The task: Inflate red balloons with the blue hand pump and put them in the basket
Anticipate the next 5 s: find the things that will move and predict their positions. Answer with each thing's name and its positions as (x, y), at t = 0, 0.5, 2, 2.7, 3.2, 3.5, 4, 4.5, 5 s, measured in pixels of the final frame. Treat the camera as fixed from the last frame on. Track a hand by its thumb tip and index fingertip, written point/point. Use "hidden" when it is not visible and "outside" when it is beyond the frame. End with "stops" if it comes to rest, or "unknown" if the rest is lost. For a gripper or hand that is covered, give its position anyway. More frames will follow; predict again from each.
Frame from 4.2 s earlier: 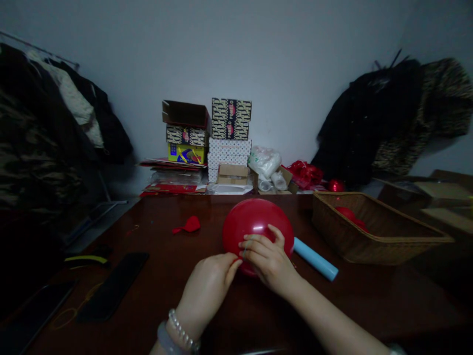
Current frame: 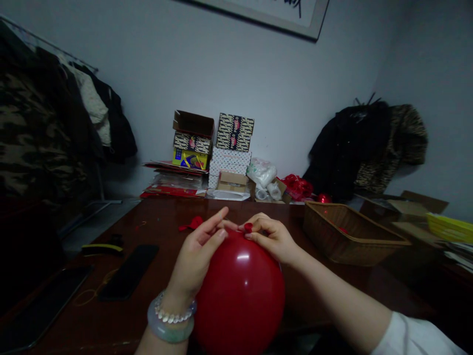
inflated red balloon: (239, 294) (239, 284) (239, 290) (238, 291) (237, 289) (235, 284) (241, 277) stops
small clear rubber band: (234, 228) (225, 227) (229, 224) (234, 222) (238, 220) (240, 232) (244, 233) (243, 234) (239, 226)
left hand: (225, 230)/(228, 210) (229, 231)/(229, 216) (231, 234)/(235, 234) (232, 238)/(236, 236) (234, 237)/(238, 237) (231, 236)/(234, 235) stops
right hand: (247, 236)/(251, 240) (242, 235)/(246, 239) (241, 237)/(236, 237) (240, 233)/(226, 226) (245, 226)/(239, 226) (247, 225)/(240, 228) (254, 229)/(255, 238) (255, 236)/(256, 247) (248, 221)/(239, 214)

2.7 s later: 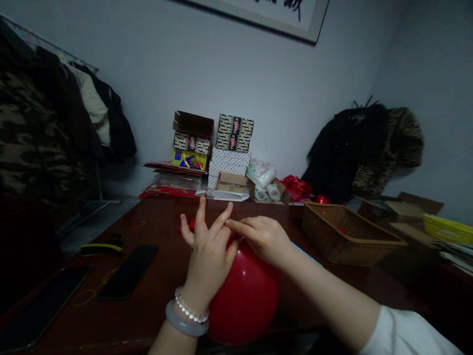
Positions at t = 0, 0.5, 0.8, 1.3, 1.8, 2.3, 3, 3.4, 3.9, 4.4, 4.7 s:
inflated red balloon: (239, 289) (238, 286) (236, 282) (243, 275) (243, 277) (242, 276) (242, 278) (244, 277) (246, 276) (252, 266) (251, 271)
small clear rubber band: (236, 221) (240, 220) (242, 231) (246, 232) (244, 234) (240, 225) (242, 219) (241, 229) (242, 235) (238, 232) (236, 231)
right hand: (241, 233)/(228, 225) (246, 226)/(240, 225) (248, 225)/(241, 227) (255, 229)/(256, 238) (255, 235)/(257, 246) (249, 221)/(240, 213) (240, 223)/(237, 210) (238, 240)/(236, 222) (238, 249)/(235, 227) (241, 243)/(240, 243) (238, 246)/(239, 248)

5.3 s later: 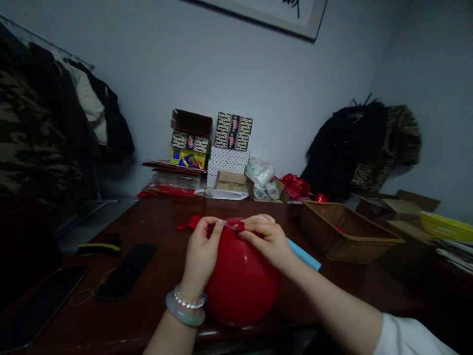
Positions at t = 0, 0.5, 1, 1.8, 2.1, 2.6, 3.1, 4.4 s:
inflated red balloon: (240, 274) (240, 278) (242, 281) (244, 285) (244, 286) (244, 286) (245, 287) (238, 244)
left hand: (221, 222)/(222, 224) (240, 236)/(241, 227) (233, 230)/(233, 229) (230, 229)/(229, 227) (232, 229)/(231, 228) (230, 228)/(229, 227) (231, 229)/(231, 227) (187, 216)/(183, 217)
right hand: (241, 233)/(238, 233) (241, 233)/(241, 236) (238, 237)/(236, 237) (238, 236)/(235, 236) (244, 230)/(242, 232) (247, 227)/(241, 224) (245, 230)/(244, 233) (267, 281)/(289, 223)

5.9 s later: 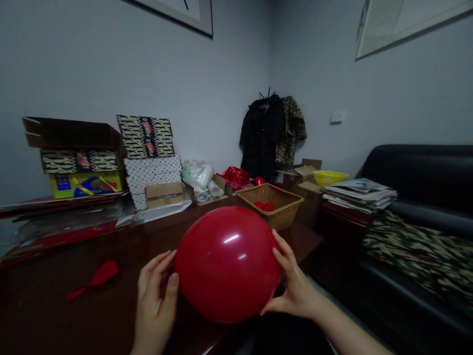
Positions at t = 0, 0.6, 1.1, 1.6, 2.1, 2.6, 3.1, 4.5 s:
inflated red balloon: (228, 264) (253, 232) (266, 213) (271, 186) (271, 179) (270, 186) (269, 186) (269, 196)
left hand: (175, 274)/(175, 254) (259, 256)/(254, 224) (277, 228)/(271, 198) (283, 200)/(275, 174) (281, 189)/(274, 167) (275, 193)/(272, 174) (267, 199)/(264, 180) (216, 260)/(207, 238)

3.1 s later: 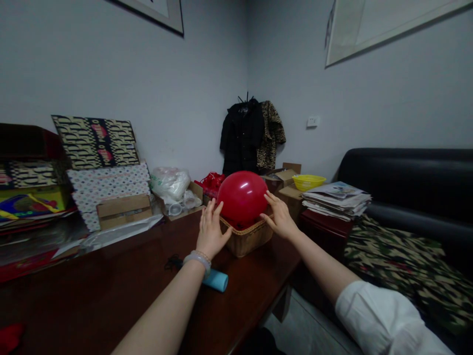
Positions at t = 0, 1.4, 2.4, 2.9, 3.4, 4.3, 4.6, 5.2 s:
inflated red balloon: (243, 199) (244, 211) stops
deflated red balloon: (10, 337) (10, 337) (10, 337) (5, 354) outside outside outside outside
left hand: (229, 226)/(223, 203) (135, 349)/(114, 316) outside outside unknown
right hand: (263, 215)/(265, 195) outside/(163, 324) outside outside outside outside outside (166, 290)/(172, 279)

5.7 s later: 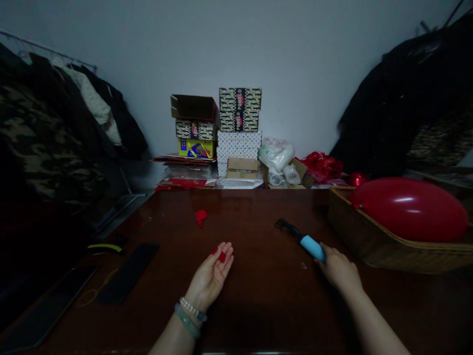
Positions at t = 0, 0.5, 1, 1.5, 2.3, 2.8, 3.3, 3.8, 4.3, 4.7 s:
deflated red balloon: (220, 255) (211, 252) (207, 252) (209, 250) (204, 252) stops
blue hand pump: (313, 248) (269, 260) (264, 265) (263, 266) (257, 273) (258, 271) stops
left hand: (221, 253)/(221, 244) (213, 250)/(212, 243) (208, 249)/(208, 241) (215, 250)/(213, 241) (212, 244)/(216, 239) (219, 247)/(221, 239) (216, 246)/(221, 240) (212, 246)/(214, 237) (215, 247)/(216, 239) (215, 247)/(216, 241)
right hand: (318, 257)/(319, 243) (281, 272)/(274, 252) (277, 276)/(269, 256) (276, 277)/(267, 257) (269, 286)/(262, 264) stops

